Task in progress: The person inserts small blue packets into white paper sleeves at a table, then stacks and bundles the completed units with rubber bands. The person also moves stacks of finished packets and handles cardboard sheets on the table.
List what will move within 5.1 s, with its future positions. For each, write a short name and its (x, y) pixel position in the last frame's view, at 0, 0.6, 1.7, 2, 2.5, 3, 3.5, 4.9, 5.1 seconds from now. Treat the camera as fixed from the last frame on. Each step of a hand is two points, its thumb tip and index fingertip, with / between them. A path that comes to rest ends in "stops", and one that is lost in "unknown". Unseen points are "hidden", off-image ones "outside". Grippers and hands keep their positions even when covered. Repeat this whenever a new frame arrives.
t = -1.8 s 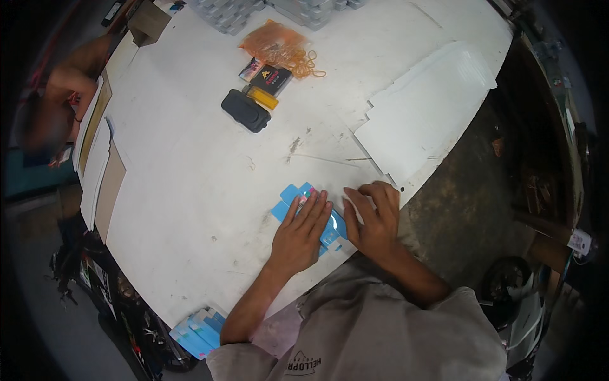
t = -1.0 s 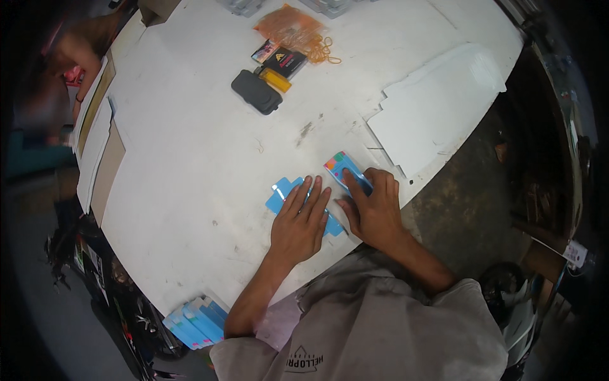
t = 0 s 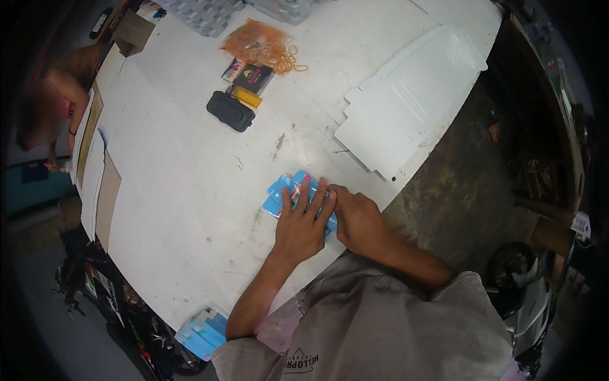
fanned stack of folded blue cartons: (299, 203) (301, 201) (311, 210) (307, 210) (303, 214) (298, 213) (296, 217) (303, 211) (299, 213)
blue and white carton blank: hidden hidden (375, 133) (354, 160) hidden hidden hidden hidden hidden
left hand: (319, 215)/(323, 186) (323, 215)/(326, 185) (335, 223)/(334, 189) (333, 219)/(327, 191) (331, 217)/(325, 185) (313, 228)/(320, 192) (317, 231)/(320, 193) (330, 218)/(325, 186) (332, 216)/(317, 178)
right hand: (333, 208)/(330, 188) (342, 206)/(339, 184) (365, 175)/(363, 150) (348, 188)/(347, 164) (338, 187)/(344, 161) (334, 192)/(340, 176) (333, 206)/(334, 190) (343, 201)/(337, 176) (339, 205)/(331, 183)

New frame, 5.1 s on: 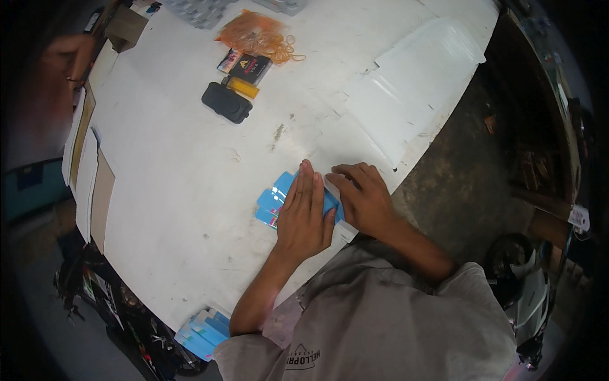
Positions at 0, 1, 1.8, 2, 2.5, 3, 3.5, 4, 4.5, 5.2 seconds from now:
fanned stack of folded blue cartons: (299, 205) (304, 205) (307, 206) (306, 208) (306, 203) (307, 198) (303, 192) (302, 195) (307, 199) (309, 199)
stack of flat white carton blanks: (413, 84) (413, 84) (413, 84) (413, 84) (413, 84) (428, 69) stops
blue and white carton blank: hidden hidden (367, 134) (343, 154) hidden hidden hidden hidden hidden hidden
left hand: (333, 207)/(317, 169) (335, 218)/(330, 180) (340, 219)/(333, 182) (336, 218)/(332, 185) (344, 213)/(339, 177) (348, 207)/(338, 165) (342, 201)/(338, 161) (344, 196)/(341, 160) (352, 194)/(344, 154) (347, 192)/(342, 157)
right hand: (339, 196)/(331, 173) (353, 173)/(351, 146) (358, 166)/(361, 136) (352, 175)/(350, 149) (373, 152)/(375, 123) (387, 137)/(384, 112) (360, 165)/(363, 145) (360, 170)/(357, 149) (369, 150)/(368, 124) (375, 147)/(367, 122)

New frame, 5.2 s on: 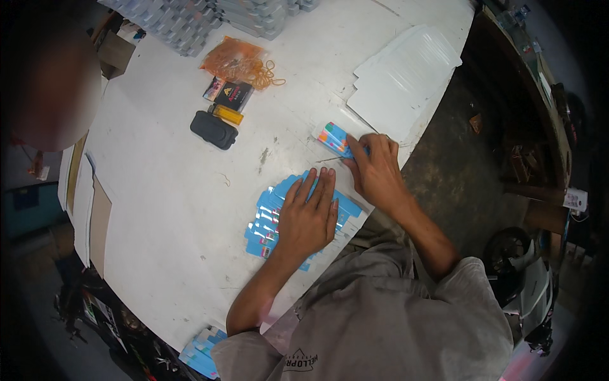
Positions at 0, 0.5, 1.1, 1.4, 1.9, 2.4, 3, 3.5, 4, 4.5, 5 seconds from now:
fanned stack of folded blue cartons: (299, 217) (302, 213) (299, 213) (298, 216) (295, 216) (295, 217) (287, 226) (291, 231) (293, 227) stops
blue and white carton blank: hidden hidden hidden (346, 146) (334, 173) hidden hidden hidden hidden hidden hidden
left hand: (335, 207)/(328, 174) (341, 206)/(334, 171) (345, 207)/(338, 169) (341, 203)/(333, 169) (341, 204)/(338, 168) (336, 214)/(336, 174) (338, 218)/(321, 189) (331, 214)/(322, 180) (340, 216)/(330, 177) stops
right hand: (359, 163)/(349, 139) (356, 155)/(358, 128) (379, 130)/(375, 109) (357, 158)/(351, 141) (350, 171)/(348, 159) (344, 192)/(339, 180) (354, 195)/(361, 170) (353, 177)/(348, 154) (363, 164)/(358, 139) (379, 131)/(377, 111) (336, 189)/(330, 167)

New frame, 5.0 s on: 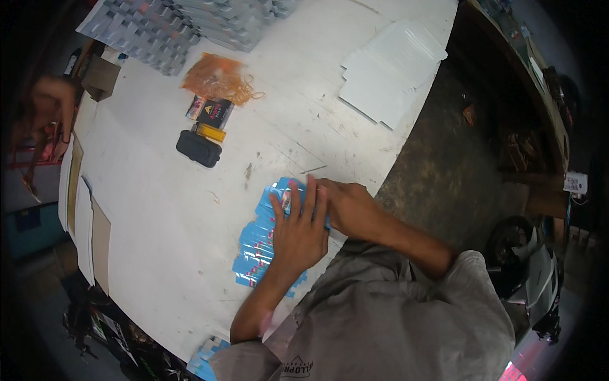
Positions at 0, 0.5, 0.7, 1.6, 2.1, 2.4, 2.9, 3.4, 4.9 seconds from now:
blue and white carton blank: hidden (333, 143) (309, 183) hidden hidden hidden hidden hidden hidden
blue and white carton blank: hidden hidden hidden hidden (340, 142) (309, 186) hidden hidden hidden
left hand: (321, 218)/(312, 184) (331, 218)/(323, 189) (326, 218)/(319, 183) (325, 215)/(318, 181) (338, 218)/(324, 182) (328, 216)/(319, 179) (328, 220)/(318, 179) (339, 220)/(322, 185) (338, 213)/(321, 178)
right hand: (323, 198)/(315, 176) (344, 153)/(338, 132) (335, 188)/(330, 175) (348, 163)/(337, 140) (362, 149)/(346, 127) (339, 189)/(334, 180) (349, 176)/(346, 165) (350, 152)/(349, 126) (350, 159)/(343, 144)

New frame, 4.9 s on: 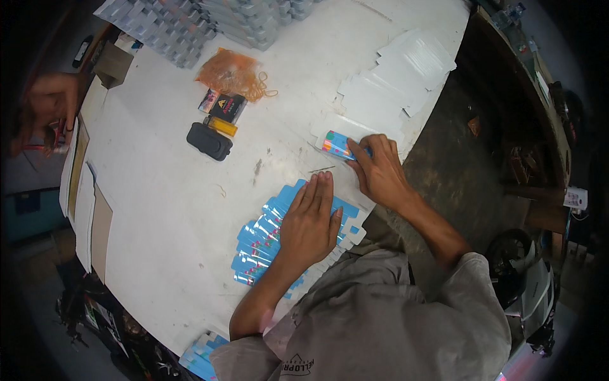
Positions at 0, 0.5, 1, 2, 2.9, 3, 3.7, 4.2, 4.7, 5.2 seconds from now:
left hand: (343, 214)/(328, 178) (340, 218)/(331, 182) (343, 221)/(334, 182) (342, 218)/(332, 183) (340, 213)/(335, 180) (340, 213)/(335, 179) (352, 224)/(338, 186) (341, 218)/(336, 185) (345, 219)/(336, 184) (337, 221)/(330, 181)
right hand: (357, 161)/(352, 146) (365, 155)/(357, 135) (350, 171)/(357, 149) (380, 127)/(377, 107) (352, 159)/(355, 131) (351, 161)/(353, 135) (369, 139)/(372, 127) (355, 171)/(346, 154) (378, 132)/(371, 115) (362, 153)/(370, 154)

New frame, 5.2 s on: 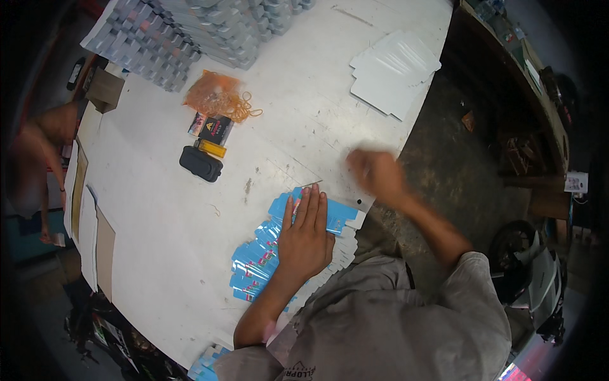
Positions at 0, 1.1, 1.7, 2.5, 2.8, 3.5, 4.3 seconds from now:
blue and white carton blank: hidden (331, 190) (333, 204) hidden hidden hidden hidden
left hand: (330, 233)/(320, 194) (340, 232)/(327, 191) (333, 229)/(320, 192) (332, 230)/(323, 198) (331, 237)/(326, 196) (336, 234)/(324, 197) (342, 236)/(328, 195)
right hand: (350, 164)/(358, 164) (346, 193)/(346, 186) (349, 213)/(348, 210) (336, 186)/(334, 169) (345, 165)/(350, 161) (342, 203)/(340, 193) (376, 108)/(380, 92)

